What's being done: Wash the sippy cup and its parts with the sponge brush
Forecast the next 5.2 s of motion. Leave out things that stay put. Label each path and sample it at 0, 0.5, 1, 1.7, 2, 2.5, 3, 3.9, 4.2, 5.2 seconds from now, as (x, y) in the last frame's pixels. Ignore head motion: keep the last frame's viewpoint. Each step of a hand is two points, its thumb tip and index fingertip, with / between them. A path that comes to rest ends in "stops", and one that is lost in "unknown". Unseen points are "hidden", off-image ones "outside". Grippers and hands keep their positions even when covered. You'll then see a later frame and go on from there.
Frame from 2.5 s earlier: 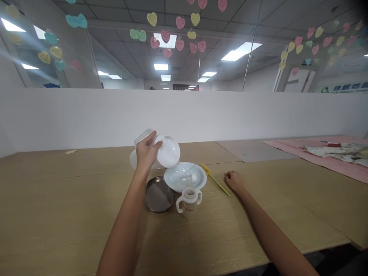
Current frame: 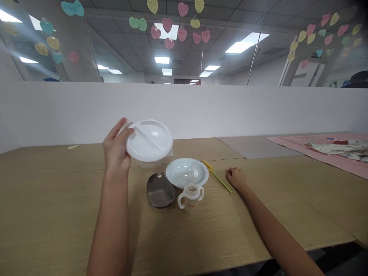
translucent lidded pitcher: (148, 143) (138, 155) (131, 163) (128, 164) stops
yellow sponge brush with green handle: (217, 177) (217, 177) (217, 177) (217, 177) (212, 171) (216, 167) (213, 171) (207, 162) (210, 160) (211, 165)
right hand: (229, 172)/(229, 173) (229, 172)/(229, 173) (228, 172)/(229, 173) (214, 171)/(218, 177) (214, 175)/(216, 177) (218, 170)/(218, 171) (216, 173)/(217, 176) (209, 171)/(204, 164) (211, 167)/(207, 162) (212, 172)/(207, 166)

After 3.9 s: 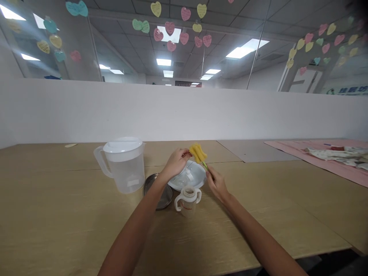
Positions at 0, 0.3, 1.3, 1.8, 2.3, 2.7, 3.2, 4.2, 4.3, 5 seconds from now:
yellow sponge brush with green handle: (205, 165) (208, 163) (209, 168) (204, 172) (205, 169) (206, 169) (206, 170) (209, 171) (206, 173) (199, 172)
thin straw with white ball weight: hidden (186, 162) (186, 159) (162, 169) (159, 178) (155, 186) (151, 196) stops
clear plastic dome cap: (182, 179) (182, 179) (182, 179) (182, 179) (182, 179) hidden hidden (188, 153) (190, 163) (183, 163)
left hand: (191, 154)/(193, 157) (188, 148)/(192, 156) (185, 147)/(190, 146) (160, 167)/(161, 165) (175, 172)/(174, 173) (183, 178)/(184, 179) unknown
right hand: (207, 173)/(203, 166) (210, 170)/(205, 164) (210, 174)/(205, 169) (210, 176)/(205, 172) (210, 175)/(207, 171) (210, 174)/(207, 171) (210, 174)/(208, 171) (212, 175)/(211, 174) (209, 175)/(209, 176) (202, 178)/(202, 182)

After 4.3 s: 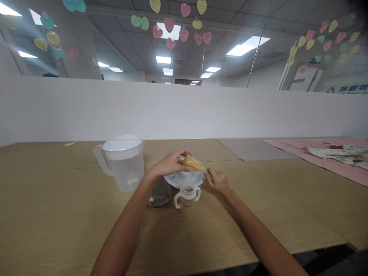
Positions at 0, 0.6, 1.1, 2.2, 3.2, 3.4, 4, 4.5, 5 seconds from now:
yellow sponge brush with green handle: (204, 170) (202, 170) (198, 176) (203, 163) (205, 165) (205, 164) (202, 167) (206, 168) (208, 168)
clear plastic dome cap: (188, 161) (184, 161) (186, 162) (157, 178) stops
white screw collar ring: (186, 174) (186, 174) (186, 174) (186, 174) (186, 174) (187, 177) (181, 162) (190, 158) (190, 159)
left hand: (192, 166)/(192, 153) (185, 171)/(189, 156) (188, 169)/(191, 154) (158, 180)/(160, 173) unknown
right hand: (208, 173)/(208, 174) (201, 176)/(201, 180) (198, 179)/(201, 185) (204, 167)/(208, 177) (205, 167)/(209, 177) (205, 168)/(208, 177) (203, 171)/(207, 180) (207, 170)/(210, 177) (208, 170)/(213, 176)

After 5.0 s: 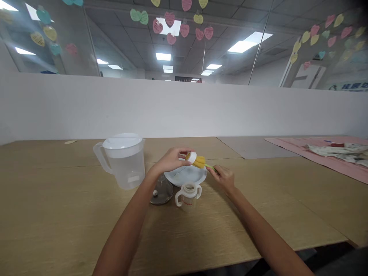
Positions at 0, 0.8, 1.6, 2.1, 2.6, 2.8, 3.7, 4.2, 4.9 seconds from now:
white screw collar ring: (191, 157) (195, 157) (195, 160) (194, 160) (161, 186) (162, 185) (162, 185) (162, 186) (177, 172)
left hand: (192, 164)/(195, 152) (194, 165)/(199, 151) (194, 167)/(200, 153) (192, 166)/(197, 152) (168, 186)/(165, 181) (166, 177)/(166, 173) (163, 169)/(164, 169) (162, 186)/(163, 183) (172, 170)/(170, 173)

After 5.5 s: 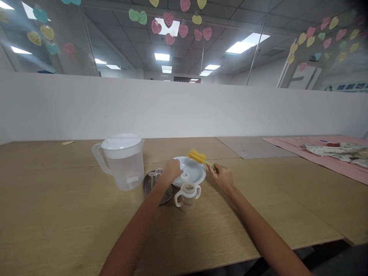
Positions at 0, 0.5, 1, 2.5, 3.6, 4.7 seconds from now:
white screw collar ring: (185, 176) (185, 176) (185, 176) (189, 160) (161, 179) (161, 187)
clear silicone spout: hidden (188, 161) (160, 181) (164, 190) (164, 190) hidden
left hand: (181, 173)/(179, 171) (185, 159)/(186, 156) (162, 176)/(161, 173) (188, 165)/(187, 163) (162, 186)/(157, 182) (161, 185)/(160, 183)

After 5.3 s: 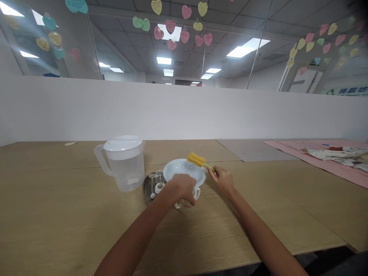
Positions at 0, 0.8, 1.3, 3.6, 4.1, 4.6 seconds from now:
yellow sponge brush with green handle: (207, 166) (210, 164) (202, 172) (215, 186) stops
sippy cup body with white handles: (189, 198) (180, 157) (183, 166) (198, 203) stops
left hand: (194, 205)/(193, 192) (187, 162)/(187, 150) (189, 169)/(196, 164) unknown
right hand: (209, 169)/(214, 175) (213, 170)/(210, 168) (202, 174)/(202, 171) unknown

